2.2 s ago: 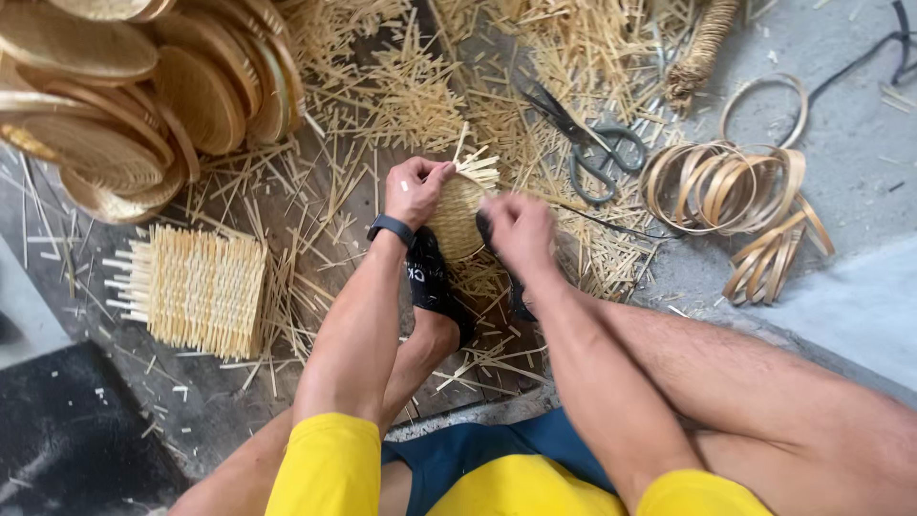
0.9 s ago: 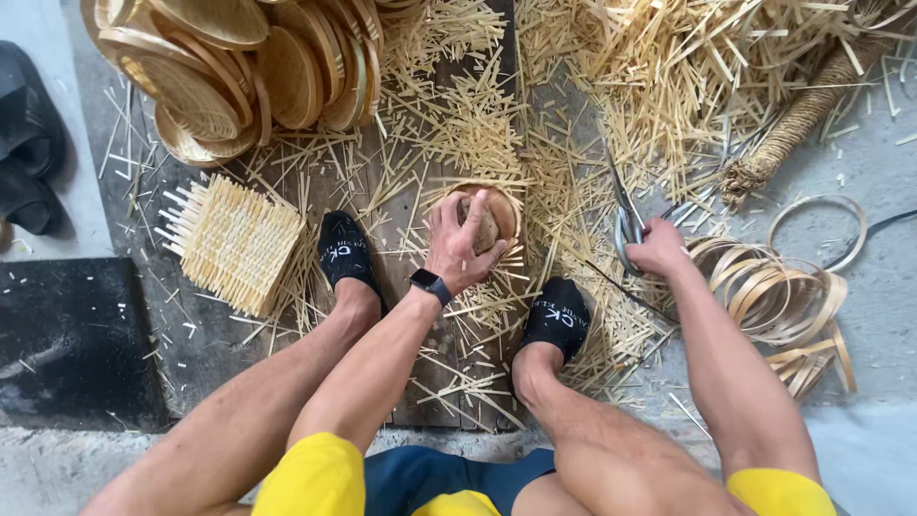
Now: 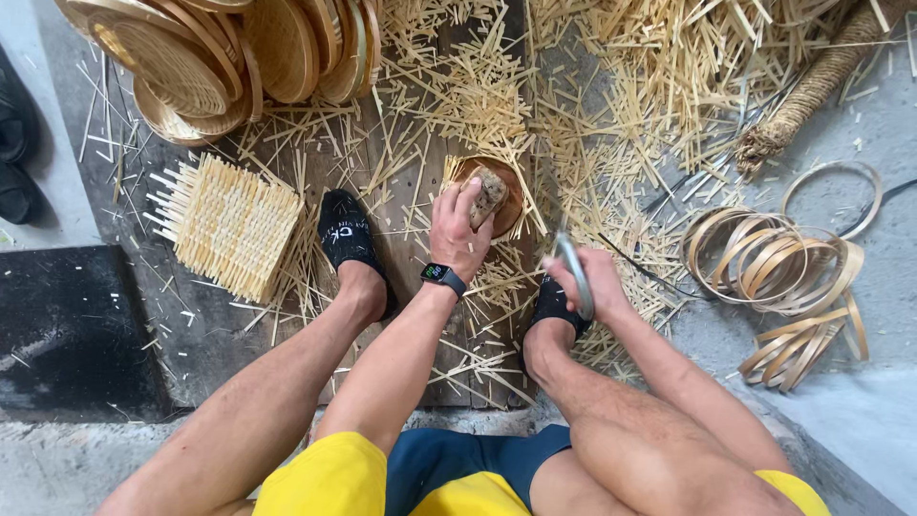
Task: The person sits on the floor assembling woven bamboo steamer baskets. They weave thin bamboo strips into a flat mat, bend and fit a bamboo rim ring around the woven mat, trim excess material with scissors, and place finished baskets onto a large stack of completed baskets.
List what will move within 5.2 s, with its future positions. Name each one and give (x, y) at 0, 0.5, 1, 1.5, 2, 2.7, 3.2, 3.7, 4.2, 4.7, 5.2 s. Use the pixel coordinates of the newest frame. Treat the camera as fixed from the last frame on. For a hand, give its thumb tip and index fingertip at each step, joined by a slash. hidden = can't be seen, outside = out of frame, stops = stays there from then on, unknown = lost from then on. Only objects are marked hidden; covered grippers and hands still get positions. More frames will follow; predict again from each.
large metal scissors: (569, 258) (577, 215) (574, 195) (572, 188) (562, 177) (577, 180) (556, 176) (559, 181) (573, 174) (620, 143) (620, 143)
round wooden mold with block handle: (487, 195) (505, 203) (502, 206) (489, 194) (496, 199) (493, 194) (494, 191) (492, 196) (494, 202) (506, 225) (497, 207)
small round woven bamboo basket: (487, 196) (503, 205) (501, 205) (489, 196) (497, 201) (493, 193) (495, 191) (493, 197) (495, 203) (507, 220) (496, 209)
left hand: (488, 221)/(476, 182) (509, 225)/(491, 179) (493, 227)/(502, 178) (508, 226)/(506, 180) (491, 233)/(522, 206) (485, 232)/(511, 182) (508, 228)/(524, 200) (493, 230)/(514, 194) (493, 225)/(488, 171) (492, 189)/(492, 179) (472, 218)/(477, 218)
right hand: (548, 258)/(560, 269) (583, 238)/(612, 223) (596, 204)/(615, 194) (595, 193)/(606, 189) (580, 198)/(608, 172) (596, 192)/(619, 175) (577, 197)/(605, 174) (595, 186)/(611, 179) (596, 193)/(616, 195) (528, 205)/(528, 199) (524, 212)/(525, 219)

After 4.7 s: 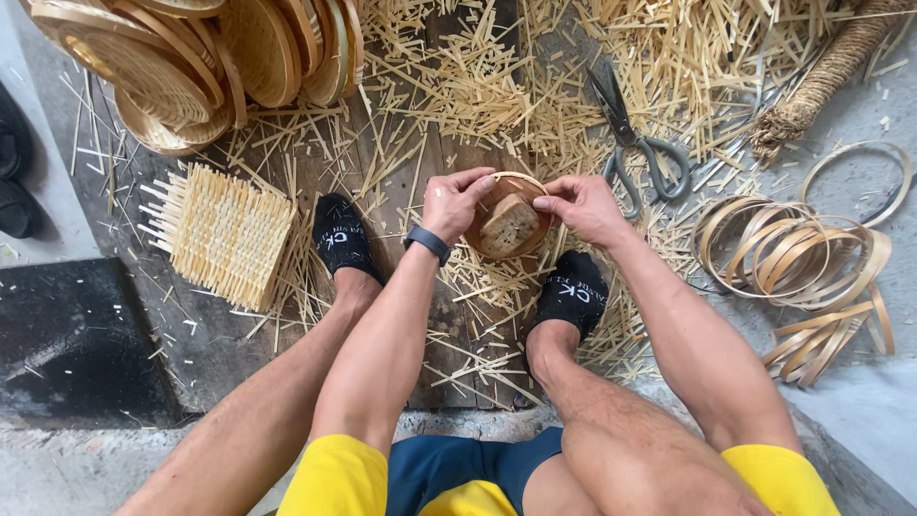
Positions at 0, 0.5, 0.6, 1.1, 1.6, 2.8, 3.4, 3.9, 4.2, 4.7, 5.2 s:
round wooden mold with block handle: (507, 219) (497, 201) (498, 199) (523, 206) (575, 189) (474, 188) hidden hidden hidden hidden hidden
small round woven bamboo basket: (507, 215) (491, 206) (490, 205) (487, 194) (359, 64) hidden hidden hidden outside stops
woven bamboo mat: hidden hidden hidden hidden hidden (189, 203) (460, 206) (460, 218) (465, 212) stops
thin bamboo rim ring: hidden hidden hidden hidden hidden hidden hidden hidden (828, 271) (694, 245) (559, 209)
left hand: (492, 182)/(491, 172) (471, 214)/(477, 213) (473, 214)/(480, 211) (498, 193)/(492, 178) (285, 37)/(316, 44) (220, 220)/(212, 203) (468, 247)/(450, 210) (427, 224)/(418, 207) (371, 213)/(347, 198) (536, 194)/(536, 168) (435, 125)/(453, 111)
right hand: (528, 199)/(529, 192) (524, 207)/(526, 214) (521, 203)/(527, 208) (510, 217)/(529, 191) (620, 200)/(579, 169) (538, 196)/(530, 196) (507, 202)/(511, 189) (513, 211)/(530, 189) (814, 248)/(848, 252) (771, 215)/(772, 210) (541, 305)/(534, 284)

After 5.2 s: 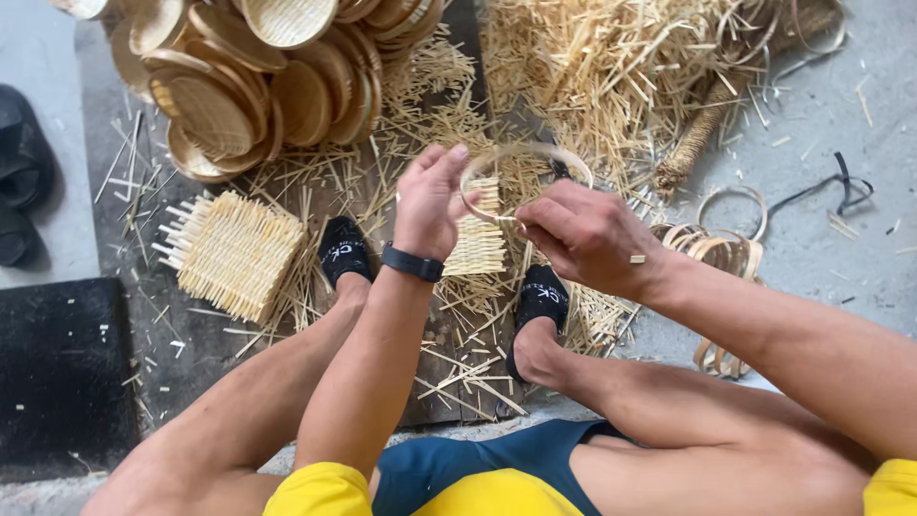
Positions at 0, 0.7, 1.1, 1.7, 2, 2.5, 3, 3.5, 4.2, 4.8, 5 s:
woven bamboo mat: (473, 229) (473, 229) (473, 229) (473, 229) (473, 229) (473, 229) (473, 229) (452, 218) (461, 228) (454, 229) (465, 194)
thin bamboo rim ring: (526, 182) (487, 223) (456, 196) (451, 200) (458, 230) (455, 231) (462, 226) (463, 230) (465, 240) (455, 236) hidden
left hand: (443, 138)/(451, 138) (427, 112)/(450, 177) (406, 138)/(407, 159) (407, 176)/(410, 179) (422, 227)/(418, 221) (421, 227)/(413, 223) (426, 223)/(420, 219) (428, 219)/(420, 214) (463, 195)/(452, 207) (462, 200)/(453, 192) (469, 221)/(463, 219)
right hand: (520, 233)/(515, 213) (444, 165)/(452, 155) (494, 130)/(492, 162) (494, 193)/(495, 185) (489, 215)/(493, 208) (487, 215)/(492, 210) (491, 208)/(493, 203) (488, 209)/(496, 209) (474, 254)/(478, 265) (536, 172)/(553, 189) (644, 178)/(668, 170)

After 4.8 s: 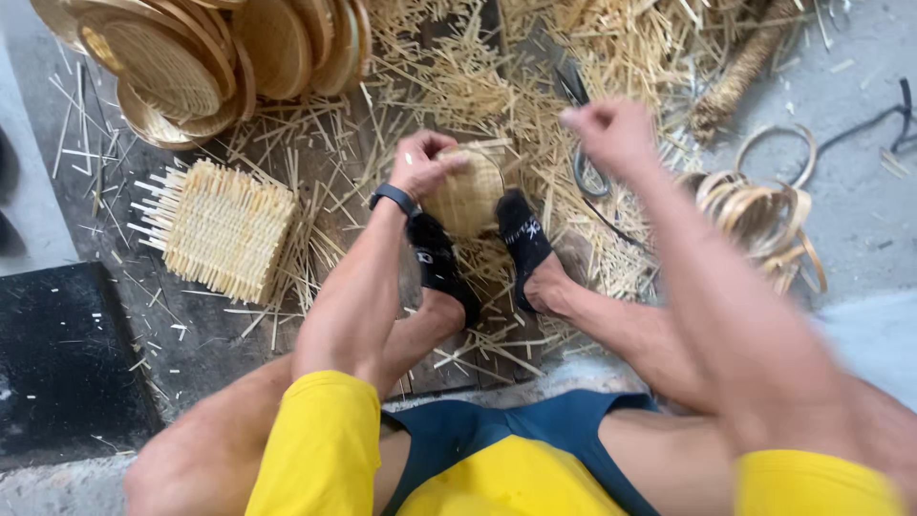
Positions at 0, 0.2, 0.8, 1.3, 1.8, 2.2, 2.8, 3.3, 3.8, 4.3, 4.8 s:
large metal scissors: (577, 103) (577, 103) (594, 141) (559, 199) (579, 204) (564, 192) (553, 163) (551, 159) (558, 155) (550, 161) (539, 159)
round wooden mold with block handle: hidden (472, 143) (474, 160) (477, 173) (480, 173) (487, 178) (489, 179) (480, 177) (477, 178) (472, 183) (474, 187)
woven bamboo mat: (466, 191) (476, 148) (478, 155) (479, 168) (482, 169) (489, 174) (492, 176) (482, 174) (478, 176) (473, 182) (475, 186)
left hand: (471, 150)/(459, 141) (479, 175)/(473, 173) (496, 186)/(470, 138) (499, 189)/(454, 156) (513, 185)/(457, 162) (523, 184)/(462, 177) (507, 203)/(477, 159) (477, 214)/(492, 160) (478, 209)/(469, 154) (491, 206)/(474, 169) (490, 215)/(485, 175)
right hand: (559, 115)/(577, 134) (686, 116)/(714, 105) (586, 188)/(605, 162) (526, 216)/(536, 227) (567, 232)/(593, 214) (579, 214)/(596, 206) (561, 185)/(588, 165) (573, 166)/(587, 161) (572, 164)/(591, 152) (561, 174)/(583, 159) (550, 181)/(574, 157)

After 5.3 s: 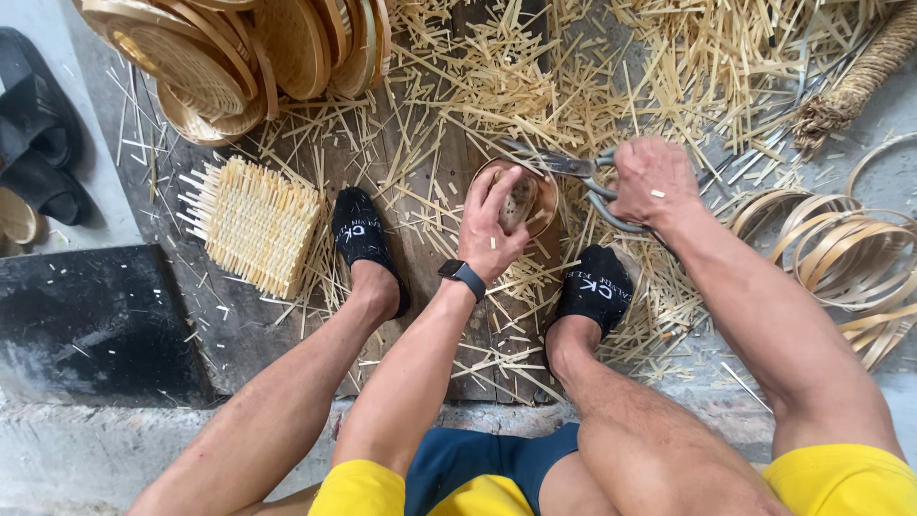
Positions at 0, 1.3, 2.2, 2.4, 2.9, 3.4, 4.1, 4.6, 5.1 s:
large metal scissors: (585, 169) (676, 123) stops
round wooden mold with block handle: (517, 198) (519, 221) (545, 206) (575, 199) (532, 202) (485, 189) (476, 198) hidden hidden
woven bamboo mat: (516, 198) (519, 223) (533, 179) (473, 164) outside hidden hidden hidden hidden
thin bamboo rim ring: hidden (519, 223) (533, 179) (473, 164) outside hidden hidden hidden hidden
woven bamboo mat: (258, 225) (258, 225) (258, 225) (258, 225) (258, 225) (236, 203) (348, 156) (492, 199) (492, 206)
left hand: (517, 226)/(515, 170) (486, 230)/(493, 225) (529, 183)/(525, 165) (421, 110)/(442, 135) (502, 156)/(520, 191) (289, 206)/(255, 170) (399, 208)/(411, 215) (457, 203)/(452, 196) (435, 224)/(416, 205)
right hand: (608, 188)/(633, 171) (559, 213)/(560, 214) (551, 215)/(551, 195) (627, 209)/(595, 185) (590, 196)/(560, 179) (539, 198)/(536, 185) (578, 171)/(557, 175) (540, 200)/(546, 187) (895, 291)/outside

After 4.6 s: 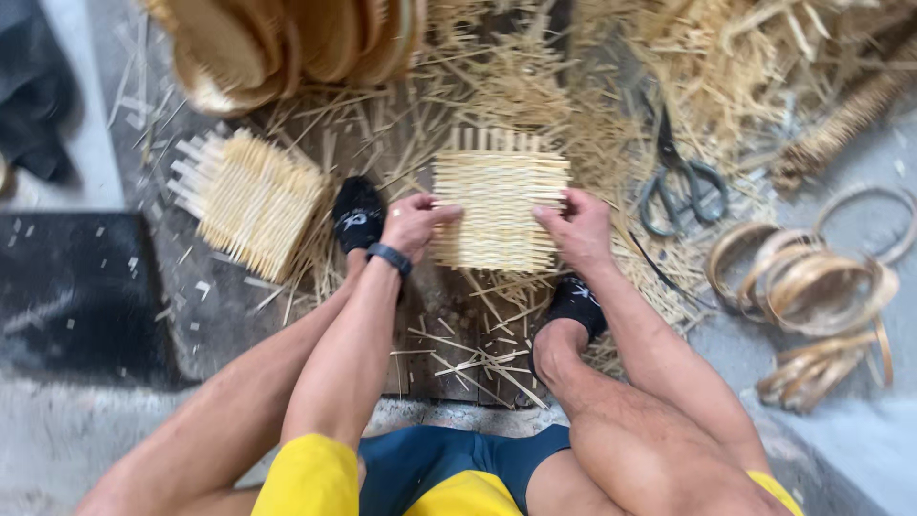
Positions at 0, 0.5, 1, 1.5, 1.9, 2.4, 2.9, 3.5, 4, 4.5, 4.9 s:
thin bamboo rim ring: hidden (847, 318) (847, 267) (623, 293) (586, 285) (525, 213) (509, 195) (506, 204) (510, 209) stops
left hand: (459, 208)/(452, 201) (434, 225)/(416, 205) (503, 191)/(502, 165) (573, 189)/(576, 222) (502, 132)/(514, 222) (473, 137)/(468, 160) (457, 155)/(454, 158) (462, 190)/(455, 186) (468, 193)/(462, 191) (464, 182)/(466, 185) (466, 196)/(461, 193)
right hand: (538, 212)/(545, 200) (844, 323)/(887, 332) (887, 337)/(874, 329) (617, 235)/(630, 214) (536, 208)/(548, 210) (578, 136)/(584, 177) (562, 180)/(566, 171) (547, 191)/(551, 185) (547, 192)/(553, 186) (550, 190)/(554, 189) (546, 197)/(553, 192)

